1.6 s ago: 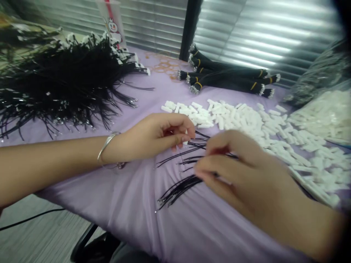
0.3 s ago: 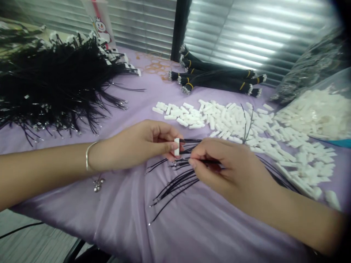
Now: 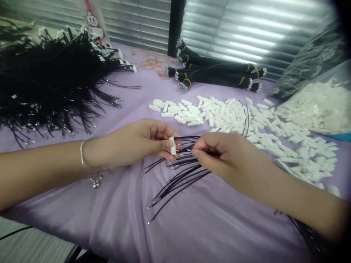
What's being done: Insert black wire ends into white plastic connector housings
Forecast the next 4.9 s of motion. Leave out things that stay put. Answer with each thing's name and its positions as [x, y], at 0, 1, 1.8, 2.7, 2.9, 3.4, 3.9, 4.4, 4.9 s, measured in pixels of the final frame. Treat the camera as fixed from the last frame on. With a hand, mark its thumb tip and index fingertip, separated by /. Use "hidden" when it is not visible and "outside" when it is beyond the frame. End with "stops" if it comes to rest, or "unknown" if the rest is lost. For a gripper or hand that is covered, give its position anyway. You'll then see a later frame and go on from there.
bunch of black wires: [211, 152] [208, 153] [207, 151] [206, 152] [205, 152] [189, 147] [211, 156] [207, 153] [188, 147]
right hand: [200, 155]/[203, 163] [196, 153]/[199, 163] [196, 152]/[197, 160] [194, 153]/[196, 163] [190, 152]/[193, 163] [202, 148]/[188, 149] [195, 154]/[194, 150] [191, 149]/[194, 147] [190, 152]/[199, 145]

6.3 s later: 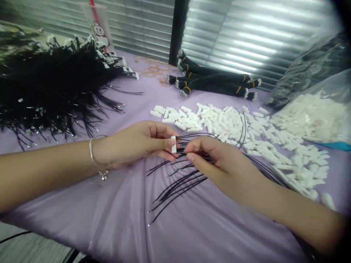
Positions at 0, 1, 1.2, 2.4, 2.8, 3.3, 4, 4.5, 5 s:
white plastic connector housing: [174, 145] [175, 153] [175, 154] [176, 154] [176, 155] [175, 155] [177, 154] [181, 161] [179, 159]
left hand: [180, 144]/[182, 146] [181, 155]/[189, 156] [181, 157]/[190, 155] [180, 157]/[185, 158] [181, 156]/[185, 158] [181, 156]/[185, 160] [185, 154]/[182, 159] [183, 161]/[181, 165] [183, 159]/[181, 164]
right hand: [193, 156]/[190, 161] [194, 153]/[195, 161] [192, 152]/[193, 161] [188, 149]/[186, 158] [189, 150]/[188, 158] [190, 149]/[190, 160] [189, 147]/[188, 158] [187, 148]/[187, 157] [187, 149]/[186, 159]

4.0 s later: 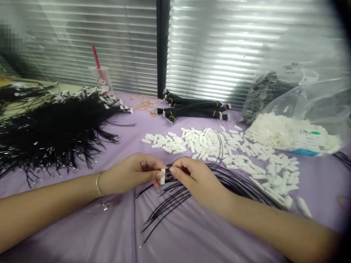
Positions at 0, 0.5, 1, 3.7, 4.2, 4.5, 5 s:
left hand: [168, 175]/[168, 180] [168, 182]/[167, 186] [168, 180]/[167, 184] [219, 220]/[214, 145] unknown

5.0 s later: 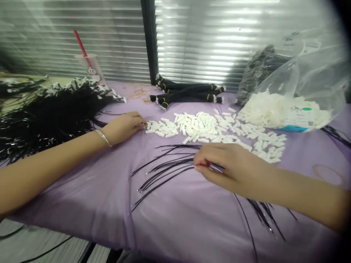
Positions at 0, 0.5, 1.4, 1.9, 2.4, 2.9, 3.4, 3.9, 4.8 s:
white plastic connector housing: hidden [143, 127] [151, 153] [152, 154] [152, 155] [153, 158] stops
few black wires: hidden [170, 164] [180, 156] [180, 157] [179, 159] [177, 162] [177, 162] [176, 161] [172, 163]
left hand: [146, 126]/[149, 127] [143, 129]/[145, 128] [156, 152]/[157, 154] [157, 154]/[157, 155] [157, 156]/[157, 156] [158, 159]/[158, 158] stops
right hand: [204, 167]/[203, 173] [163, 168]/[164, 168] [168, 159]/[171, 165] [169, 161]/[173, 166] [169, 163]/[172, 168] [166, 164]/[168, 170] [167, 166]/[169, 171] [167, 165]/[170, 171] [161, 163]/[164, 170]

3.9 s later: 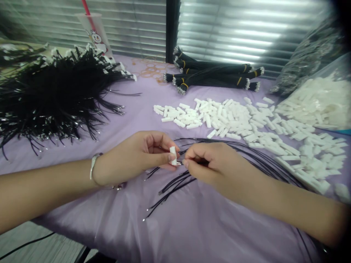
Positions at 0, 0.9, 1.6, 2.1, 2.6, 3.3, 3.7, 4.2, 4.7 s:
white plastic connector housing: [173, 156] [173, 156] [165, 136] [168, 146] [170, 147] [171, 149] [171, 151] [170, 153] [170, 155]
few black wires: [202, 161] [197, 164] [213, 146] [178, 154] [184, 154] [187, 161] [189, 162] [189, 163] [188, 165]
few black wires: hidden hidden [176, 188] [204, 153] [205, 146] [206, 149] [205, 150] [205, 151] [203, 152]
left hand: [180, 157]/[179, 155] [181, 157]/[179, 156] [171, 138]/[170, 136] [175, 145]/[176, 144] [176, 149]/[178, 146] [176, 152]/[181, 149] [177, 153]/[181, 151] [177, 153]/[182, 153] [176, 158]/[181, 157]
right hand: [189, 164]/[194, 174] [181, 161]/[184, 170] [172, 187]/[175, 192] [186, 153]/[184, 159] [189, 144]/[192, 156] [189, 148]/[192, 160] [189, 150]/[192, 162] [189, 153]/[193, 164] [190, 153]/[196, 166]

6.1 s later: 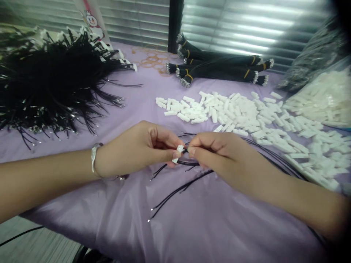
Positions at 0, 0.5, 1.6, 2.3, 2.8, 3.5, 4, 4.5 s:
white plastic connector housing: [178, 153] [174, 148] [175, 150] [177, 149] [176, 142] [173, 146] stops
few black wires: [191, 164] [191, 157] [193, 160] [191, 158] [225, 144] [224, 135] [185, 147] [179, 149]
few black wires: [206, 150] [210, 149] [209, 146] [208, 145] [225, 138] [224, 132] [187, 140] [180, 142]
black wire with metal tip: hidden hidden hidden hidden [198, 174] [187, 155] [186, 153] [180, 153]
left hand: [183, 157]/[188, 157] [181, 149]/[178, 144] [182, 150]/[179, 144] [183, 151]/[183, 144] [172, 144]/[188, 136] [181, 148]/[180, 150] [182, 149]/[180, 152] [183, 152]/[180, 153]
right hand: [192, 151]/[199, 165] [198, 145]/[191, 148] [194, 148]/[195, 156] [192, 144]/[191, 148] [192, 177]/[190, 183] [195, 156]/[194, 160] [194, 152]/[195, 160] [188, 153]/[189, 159]

